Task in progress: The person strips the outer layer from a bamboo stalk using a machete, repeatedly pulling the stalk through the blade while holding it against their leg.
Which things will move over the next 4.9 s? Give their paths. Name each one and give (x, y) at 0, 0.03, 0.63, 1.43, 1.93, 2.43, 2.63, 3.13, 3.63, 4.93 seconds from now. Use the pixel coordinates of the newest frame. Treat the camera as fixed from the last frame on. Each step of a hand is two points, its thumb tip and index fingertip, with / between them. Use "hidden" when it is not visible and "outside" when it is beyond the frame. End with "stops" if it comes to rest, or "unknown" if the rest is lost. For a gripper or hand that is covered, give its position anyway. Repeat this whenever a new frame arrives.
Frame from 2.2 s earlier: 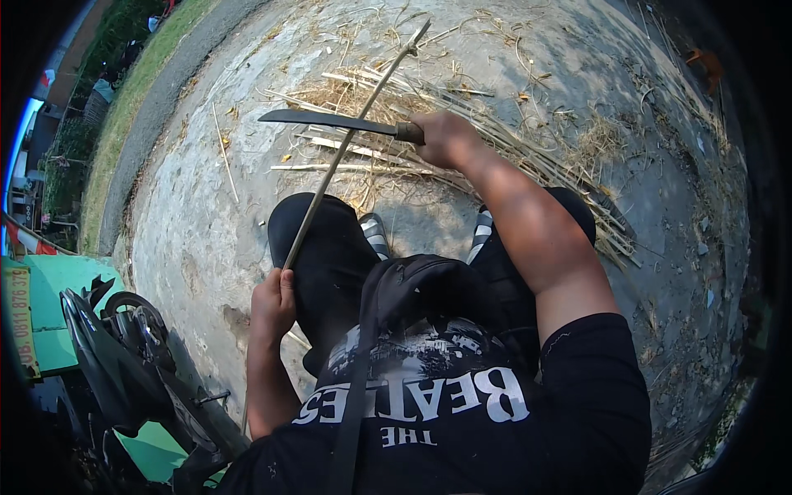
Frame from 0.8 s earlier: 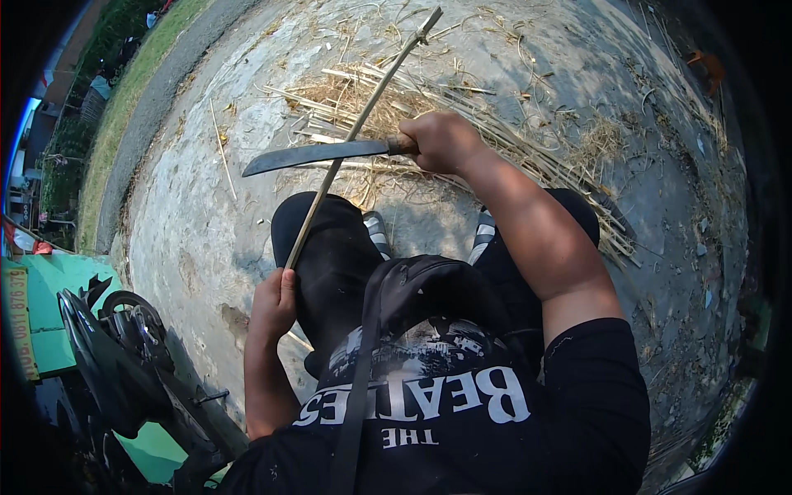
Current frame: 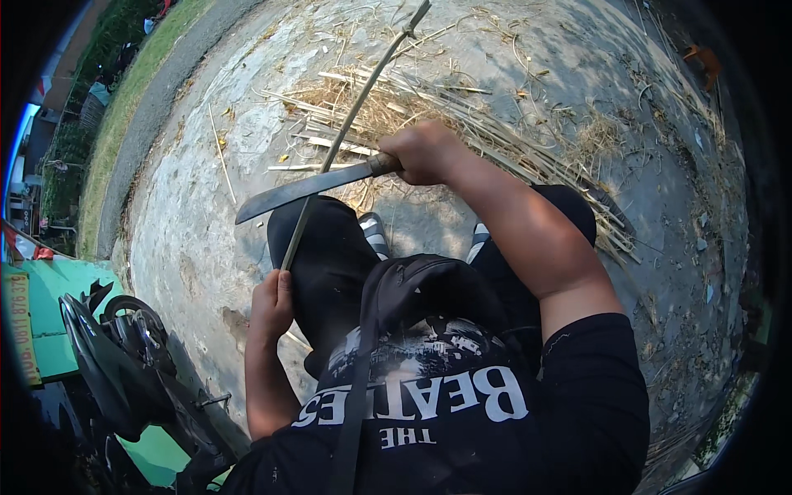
machete with wooden handle: (318, 183) (323, 169) (374, 76) (344, 134) (355, 121) (326, 177) (324, 186) (331, 180) (330, 165) (323, 180)
long thin bamboo strip: (342, 134) (343, 131) (342, 137) (341, 149) (348, 150) (345, 150) (339, 161) (348, 158) (345, 142) (332, 159)
left hand: (286, 269)/(288, 286) (287, 270)/(288, 286) (285, 266)/(287, 285) (287, 274)/(276, 293) (297, 277)/(283, 292) (300, 276)/(284, 280) (297, 283)/(278, 291) (301, 279)/(281, 277) (304, 267)/(279, 235) (296, 291)/(279, 283)
right hand: (403, 156)/(402, 148) (406, 154)/(406, 146) (432, 125)/(426, 113) (426, 146)/(422, 138) (423, 153)/(419, 143) (406, 175)/(405, 167) (401, 173)/(400, 167) (407, 167)/(408, 161) (411, 166)/(409, 160) (405, 173)/(398, 166)

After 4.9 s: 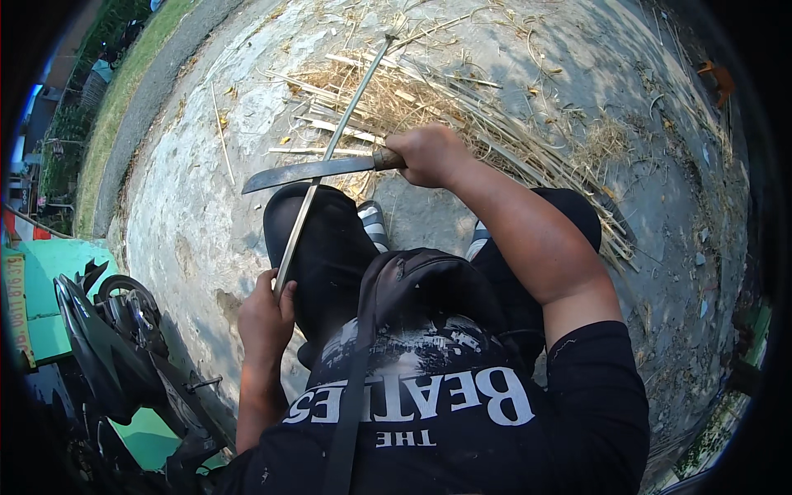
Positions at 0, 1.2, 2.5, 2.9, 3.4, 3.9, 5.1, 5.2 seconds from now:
machete with wooden handle: (322, 168) (351, 114) (315, 184) (310, 189) (315, 198) (318, 187) (327, 132) (307, 177)
long thin bamboo strip: (332, 147) (354, 138) (354, 137) (349, 133) (356, 123) (362, 120) (349, 119) (346, 124)
left hand: (291, 284)/(274, 274) (300, 273)/(292, 291) (304, 274)/(293, 290) (302, 273)/(293, 289) (299, 275)/(292, 291) (301, 277)/(294, 291) (287, 284)/(273, 264) (287, 286)/(270, 264)
right hand: (408, 164)/(400, 157) (428, 144)/(422, 134) (402, 171)/(396, 163) (398, 168)/(395, 163) (396, 160)/(400, 154) (396, 157)/(401, 152) (414, 143)/(416, 135) (393, 160)/(393, 154)

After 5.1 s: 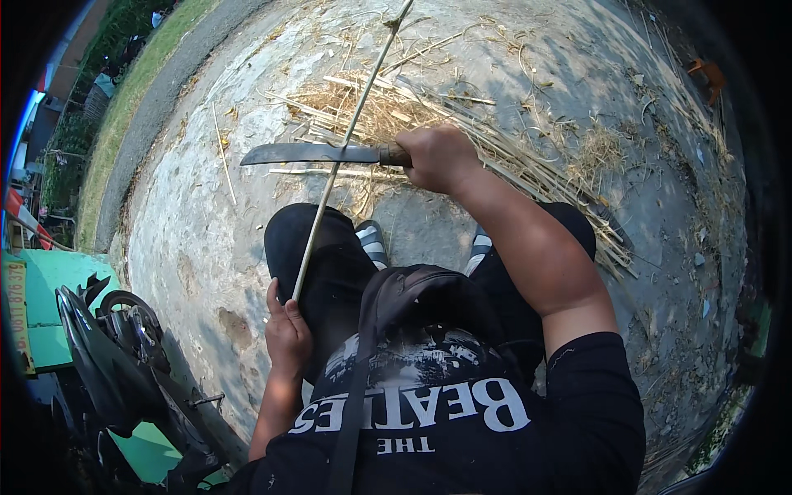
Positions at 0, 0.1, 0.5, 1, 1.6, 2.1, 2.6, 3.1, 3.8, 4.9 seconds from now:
machete with wooden handle: (325, 152) (306, 196) (326, 153) (325, 148) (316, 174) (322, 145) (338, 126) (339, 121) (323, 199) (353, 121)
long thin bamboo strip: (346, 140) (344, 145) (352, 139) (351, 137) (351, 144) (354, 136) (350, 143) (343, 141) (354, 154) (359, 151)
left hand: (288, 300)/(274, 281) (289, 302)/(272, 281) (290, 298)/(273, 279) (288, 301)/(273, 277) (289, 301)/(271, 276) (286, 299)/(272, 276) (287, 300)/(273, 277) (285, 302)/(271, 275) (293, 308)/(285, 322) (298, 297)/(289, 311)
right hand: (408, 161)/(411, 154) (389, 179)/(389, 173) (411, 162)/(412, 154) (410, 154)/(409, 149) (402, 168)/(402, 160) (408, 159)/(409, 151) (419, 149)/(419, 140) (423, 142)/(421, 136) (407, 175)/(402, 169) (432, 142)/(433, 133)

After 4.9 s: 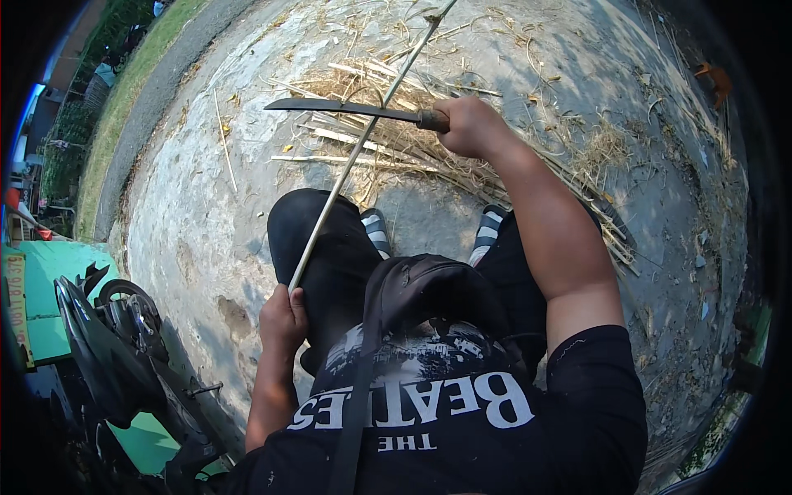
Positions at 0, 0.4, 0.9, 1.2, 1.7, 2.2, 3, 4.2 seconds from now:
machete with wooden handle: (358, 109) (328, 176) (316, 180) (357, 94) (368, 81) (364, 93) (321, 158) (328, 173)
long thin bamboo strip: (363, 140) (359, 140) (346, 132) (351, 129) (355, 135) (357, 139) (347, 136) (350, 135)
left hand: (299, 288)/(289, 302) (296, 290)/(288, 305) (297, 287)/(290, 303) (297, 287)/(289, 302) (296, 287)/(288, 303) (290, 295)/(286, 311) (292, 292)/(287, 307) (293, 304)/(290, 320)
right hand: (437, 132)/(439, 123) (410, 152)/(410, 146) (383, 182)/(408, 158) (414, 124)/(443, 114) (424, 114)/(449, 107) (421, 128)/(442, 116) (410, 152)/(414, 143) (420, 148)/(419, 141)

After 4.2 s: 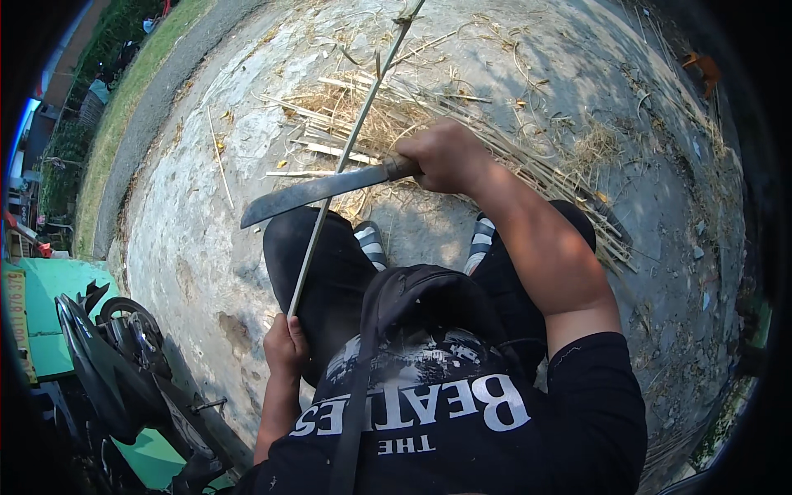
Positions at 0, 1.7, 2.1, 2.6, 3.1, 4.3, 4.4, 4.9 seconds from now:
machete with wooden handle: (327, 187) (327, 189) (356, 87) (417, 38) (400, 84) (341, 197) (351, 157) (355, 120)
long thin bamboo strip: (348, 148) (354, 148) (349, 142) (364, 145) (343, 170) (359, 165) (355, 173) (350, 158)
left hand: (295, 316)/(292, 331) (292, 309)/(288, 324) (290, 307)/(288, 322) (290, 305)/(286, 320) (265, 329)/(265, 344) (292, 323)/(288, 335) (297, 321)/(290, 332) (300, 312)/(294, 325)
right hand: (416, 161)/(415, 154) (412, 164)/(409, 159) (434, 131)/(434, 121) (461, 106)/(465, 99) (467, 114)/(468, 110) (424, 168)/(422, 163) (431, 160)/(430, 154) (430, 154)/(428, 146)

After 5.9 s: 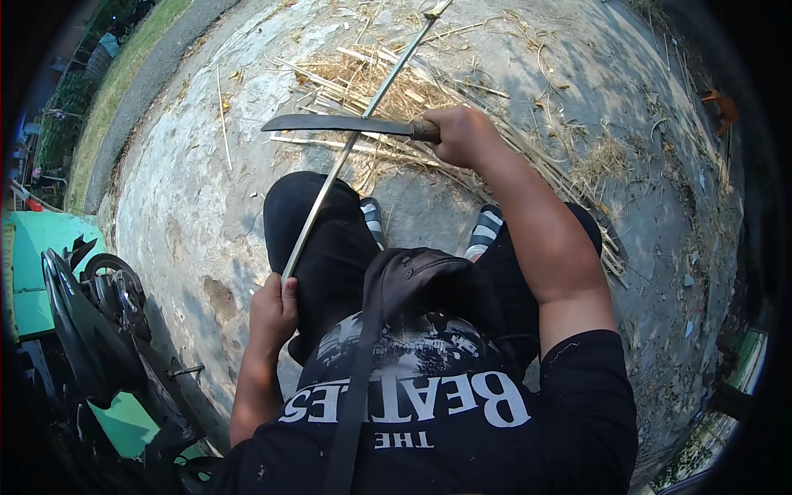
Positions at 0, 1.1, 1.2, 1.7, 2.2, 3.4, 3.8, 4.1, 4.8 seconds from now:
machete with wooden handle: (350, 124) (345, 115) (316, 164) (314, 172) (315, 150) (336, 160) (309, 187) (342, 107) (334, 162)
long thin bamboo strip: (353, 137) (355, 122) (357, 116) (360, 110) (361, 109) (370, 134) (350, 130) (344, 128) (360, 134)
left hand: (293, 277)/(284, 293) (290, 274)/(280, 290) (292, 276)/(282, 291) (292, 276)/(282, 290) (292, 275)/(282, 291) (292, 285)/(277, 292) (296, 282)/(263, 255) (296, 278)/(264, 250) (290, 273)/(260, 245)
right hand: (434, 140)/(429, 132) (427, 144)/(423, 136) (414, 155)/(411, 148) (413, 156)/(408, 148) (412, 146)/(414, 138) (420, 156)/(419, 150) (407, 160)/(408, 152) (432, 135)/(432, 128) (431, 162)/(423, 156)

